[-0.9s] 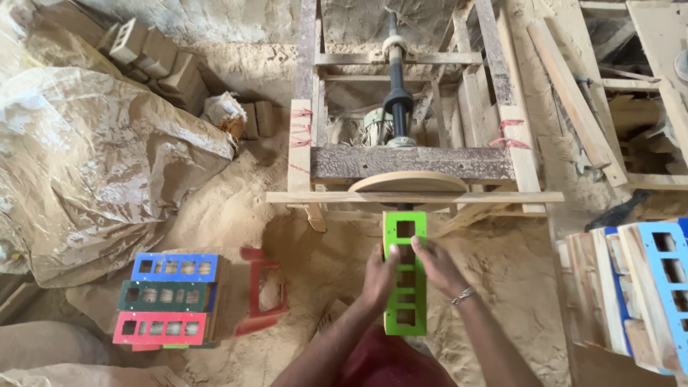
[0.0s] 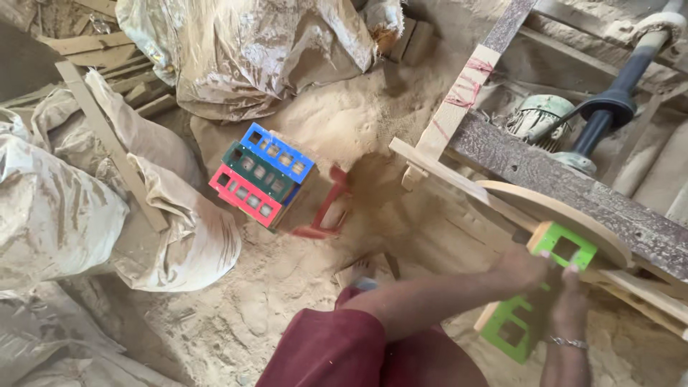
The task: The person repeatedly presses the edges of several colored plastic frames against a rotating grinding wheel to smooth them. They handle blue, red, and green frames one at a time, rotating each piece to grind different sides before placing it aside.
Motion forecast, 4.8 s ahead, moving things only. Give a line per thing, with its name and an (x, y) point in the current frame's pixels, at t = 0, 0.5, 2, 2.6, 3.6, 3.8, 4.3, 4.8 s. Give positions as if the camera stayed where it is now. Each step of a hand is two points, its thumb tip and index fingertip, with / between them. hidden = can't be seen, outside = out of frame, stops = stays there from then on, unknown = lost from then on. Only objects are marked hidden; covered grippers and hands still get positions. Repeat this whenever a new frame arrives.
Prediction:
green plastic frame with wooden sides: (536, 291) (599, 327) (508, 212) (604, 262) (503, 324) (508, 325) (490, 265) (498, 271)
left hand: (548, 253)/(530, 269) (614, 301)/(605, 306) (480, 198)/(472, 183) (571, 253)/(522, 248) (505, 317)/(508, 295) (503, 309)/(511, 285) (500, 229)/(492, 242) (504, 235)/(491, 254)
right hand: (574, 266)/(550, 266) (621, 306)/(605, 308) (573, 244)/(548, 244) (683, 307)/(646, 303) (522, 329)/(522, 316) (527, 333)/(527, 311) (527, 248)/(499, 264) (537, 251)/(502, 264)

